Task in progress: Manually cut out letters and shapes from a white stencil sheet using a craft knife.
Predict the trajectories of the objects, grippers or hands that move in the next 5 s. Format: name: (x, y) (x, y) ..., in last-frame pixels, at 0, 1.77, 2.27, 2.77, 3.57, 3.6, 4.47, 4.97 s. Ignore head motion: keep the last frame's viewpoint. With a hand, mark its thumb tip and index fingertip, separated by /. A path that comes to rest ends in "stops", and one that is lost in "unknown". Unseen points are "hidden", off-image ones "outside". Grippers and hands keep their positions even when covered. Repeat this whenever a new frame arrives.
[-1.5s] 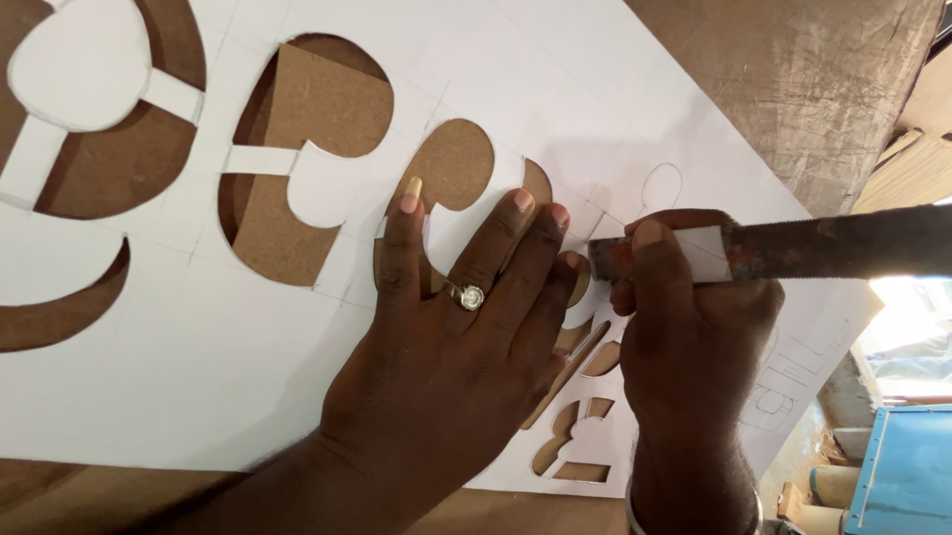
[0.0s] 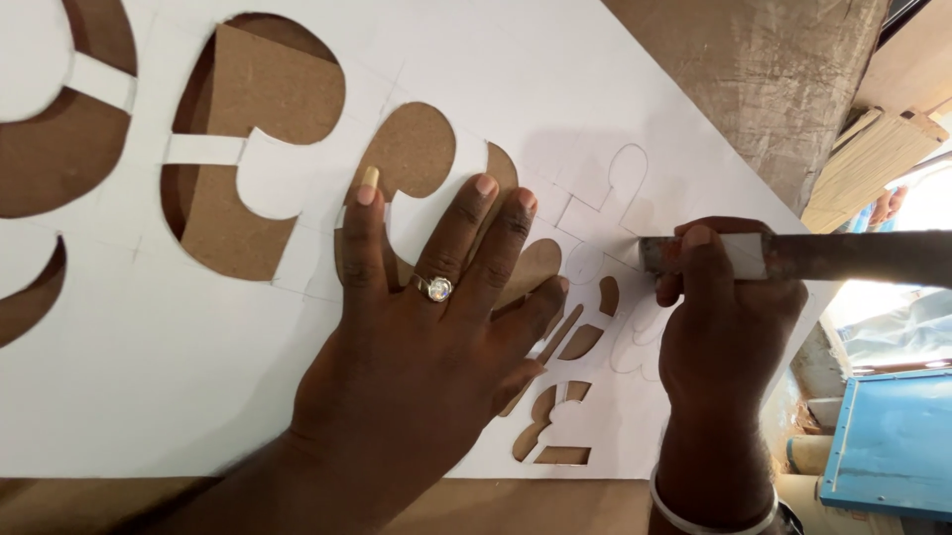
white paper stencil sheet: (416, 223) (411, 175) (495, 159) (478, 131) stops
long flat craft knife with taped grip: (796, 256) (883, 444) hidden hidden (753, 237) (753, 238) (743, 185) (744, 207)
left hand: (544, 374)/(549, 279) (539, 369)/(571, 235) (552, 245)/(573, 96) (528, 310)/(558, 175) (531, 310)/(545, 166) (531, 310)/(545, 166) (520, 311)/(539, 168) (520, 315)/(539, 170)
right hand: (701, 232)/(687, 235) (890, 451)/(850, 430) unknown

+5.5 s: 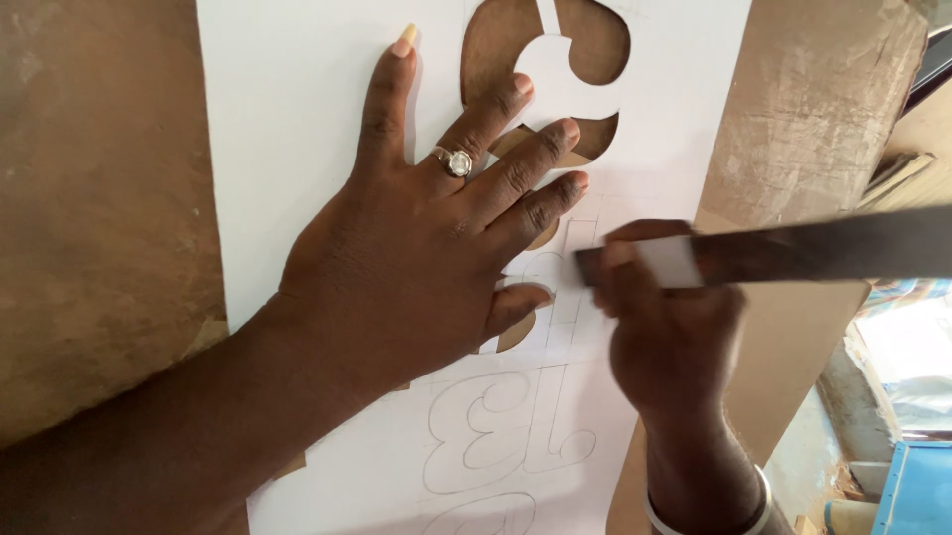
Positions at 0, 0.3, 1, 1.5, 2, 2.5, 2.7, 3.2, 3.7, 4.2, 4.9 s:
long flat craft knife with taped grip: (766, 254) (774, 242) (771, 211) (770, 236) (776, 276) (734, 297) (731, 294) (727, 275) (718, 276) (715, 273) (715, 257)
left hand: (549, 302)/(573, 180) (550, 298)/(570, 175) (544, 304)/(570, 180) (547, 302)/(573, 180) (546, 295)/(569, 178) (500, 241)/(539, 178) (498, 245)/(537, 177) (498, 240)/(536, 176) (491, 240)/(529, 171) stops
right hand: (619, 243)/(608, 249) (656, 217)/(644, 225) (642, 209)/(628, 225) (629, 237)/(620, 253) (635, 253)/(625, 261) (578, 272)/(573, 271) (576, 269)/(568, 269) (571, 262)/(561, 265) (559, 269)/(550, 273) (552, 279)/(549, 276) (558, 293)/(550, 275)

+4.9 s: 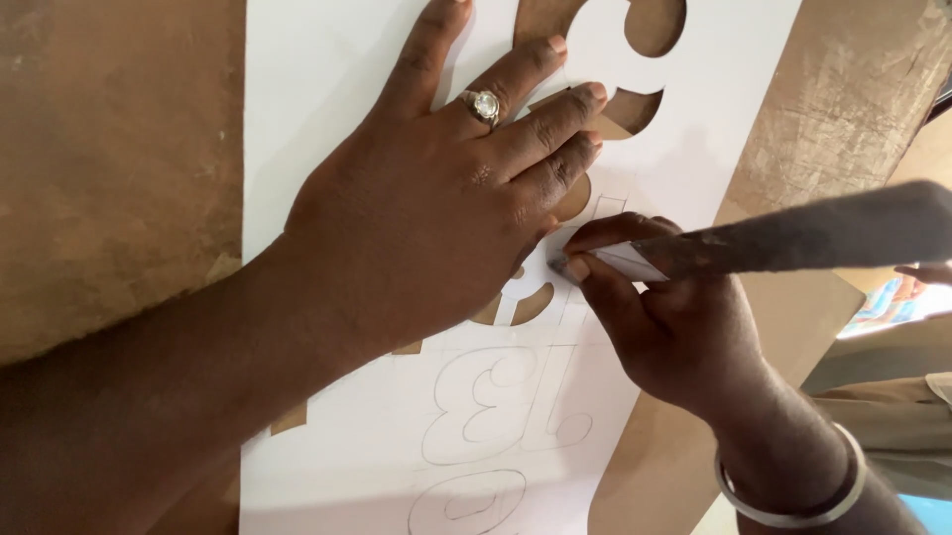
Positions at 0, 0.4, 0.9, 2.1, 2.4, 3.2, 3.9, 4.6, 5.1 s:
white paper stencil sheet: (550, 113) (552, 114) (549, 115) (539, 126) (535, 120) (556, 95) (572, 67) (565, 64) (562, 66)
long flat craft knife with taped grip: (751, 245) (748, 243) (730, 254) (699, 289) (698, 333) (769, 391) (875, 241) (843, 279) (845, 246)
left hand: (516, 208)/(572, 141) (516, 210)/(570, 143) (519, 211)/(570, 144) (523, 217)/(572, 159) (539, 225)/(579, 147) (565, 245)/(602, 140) (617, 256)/(619, 129) (610, 263)/(617, 138) (610, 260)/(616, 139)
right hand: (582, 272)/(575, 253) (578, 275)/(573, 259) (578, 283)/(561, 262) (591, 287)/(573, 273) (616, 279)/(576, 282) (667, 293)/(676, 269) (741, 204)/(716, 209) (703, 234)/(683, 234) (688, 232)/(665, 243)

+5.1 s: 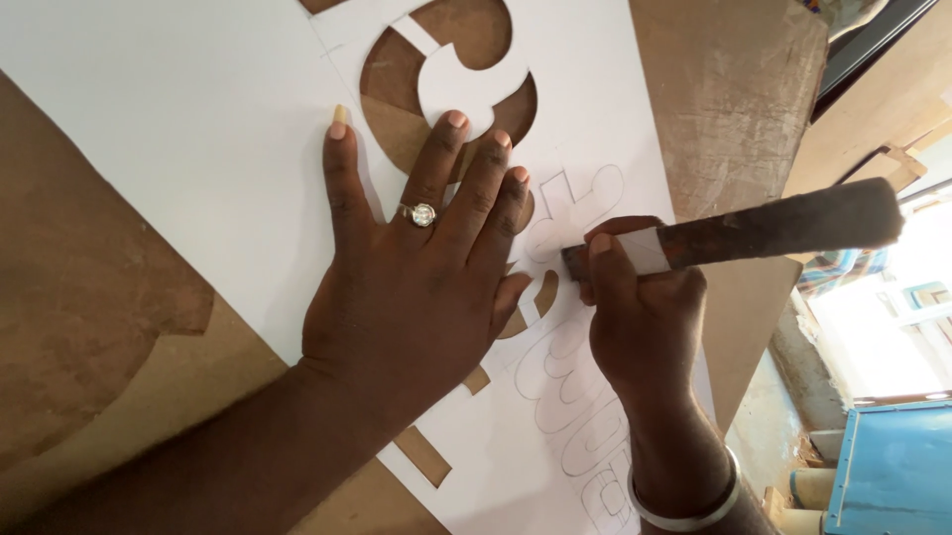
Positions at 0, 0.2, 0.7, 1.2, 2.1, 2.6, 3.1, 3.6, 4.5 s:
white paper stencil sheet: (449, 119) (454, 116) (440, 201) (423, 209) (424, 209) (420, 207) stops
long flat craft knife with taped grip: (732, 236) (738, 314) (774, 274) (700, 306) (700, 283) (702, 281) (703, 274) stops
left hand: (526, 281)/(510, 174) (526, 280)/(511, 178) (532, 303)/(514, 253) (531, 312)/(512, 236) (501, 297)/(511, 234) (503, 299)/(512, 232) (505, 303)/(512, 234) (513, 299)/(509, 236) (516, 300)/(509, 232)
right hand: (601, 241)/(584, 253) (621, 261)/(613, 256) (661, 239)/(659, 225) (610, 266)/(592, 255) (600, 254)/(582, 251) (589, 259)/(575, 254) (583, 257)/(569, 261) (582, 262)/(572, 260) (573, 275)/(571, 266)

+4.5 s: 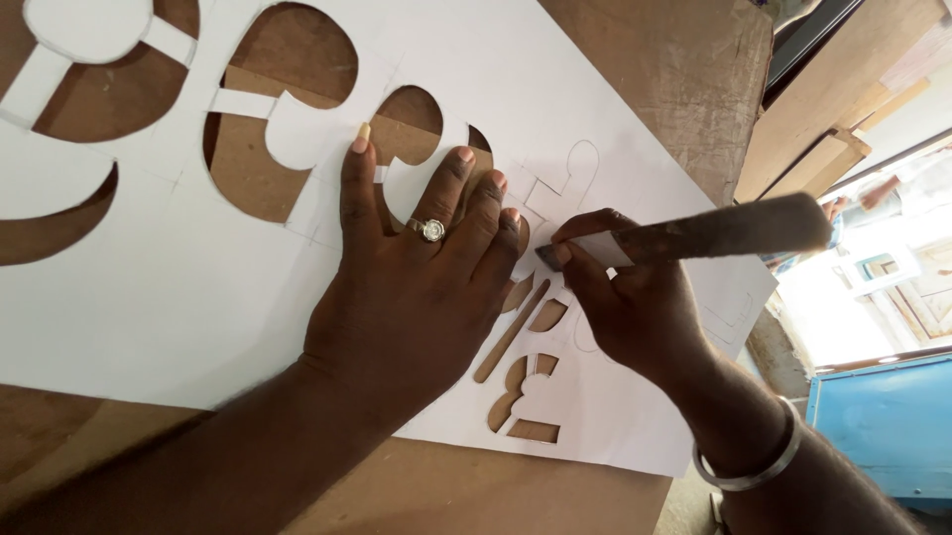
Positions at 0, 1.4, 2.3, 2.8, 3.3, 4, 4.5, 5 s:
white paper stencil sheet: (408, 187) (410, 189) hidden hidden (390, 330) (381, 299) (374, 295) (369, 294)
long flat craft knife with taped grip: (683, 238) (733, 295) (707, 327) (680, 374) (684, 402) (672, 296) (668, 284) (671, 256)
right hand: (562, 252)/(559, 244) (639, 254)/(635, 247) (617, 270)/(619, 252) (591, 319)/(590, 299) (585, 354)/(589, 332) (568, 270)/(556, 265) (562, 258)/(550, 258) (553, 252)/(542, 260)

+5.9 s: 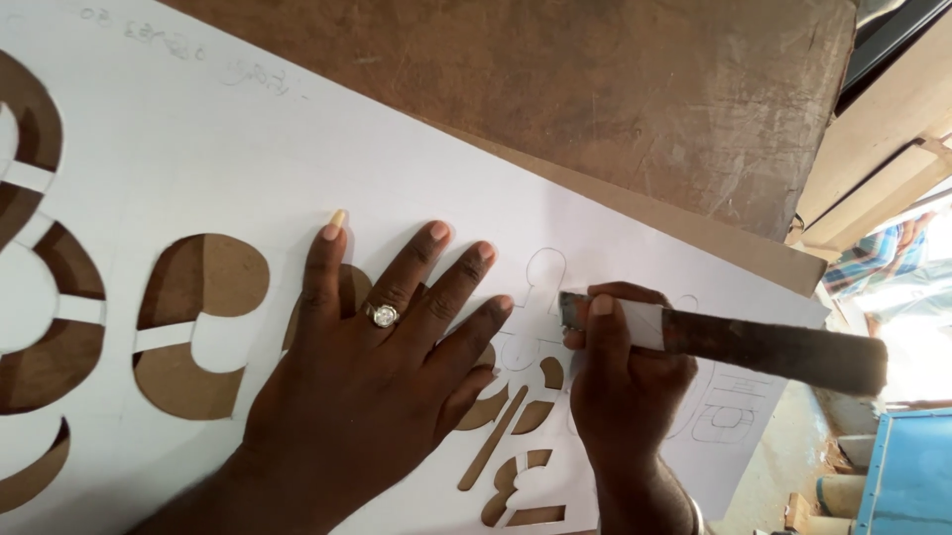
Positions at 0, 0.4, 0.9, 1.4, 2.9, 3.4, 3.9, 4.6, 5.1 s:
white paper stencil sheet: (364, 324) (365, 322) (365, 320) (364, 322) (353, 320) (359, 260) (701, 140) (416, 250) (413, 316)
long flat craft knife with taped grip: (721, 339) (722, 333) (720, 308) (711, 314) (839, 354) (780, 418) outside (632, 493) (597, 361)
left hand: (492, 385)/(496, 305) (493, 383)/(496, 306) (494, 380)/(495, 304) (496, 380)/(498, 300) (553, 426)/(572, 317) (508, 451)/(532, 373) (642, 381)/(669, 198) (437, 487)/(466, 382) (456, 476)/(466, 375)
right hand: (606, 301)/(596, 295) (601, 294)/(595, 290) (593, 294)/(580, 297) (580, 310)/(571, 315) (759, 333)/(731, 326) (706, 429)/(691, 415) outside/(891, 448) (567, 512)/(545, 524) (510, 368)/(503, 363)

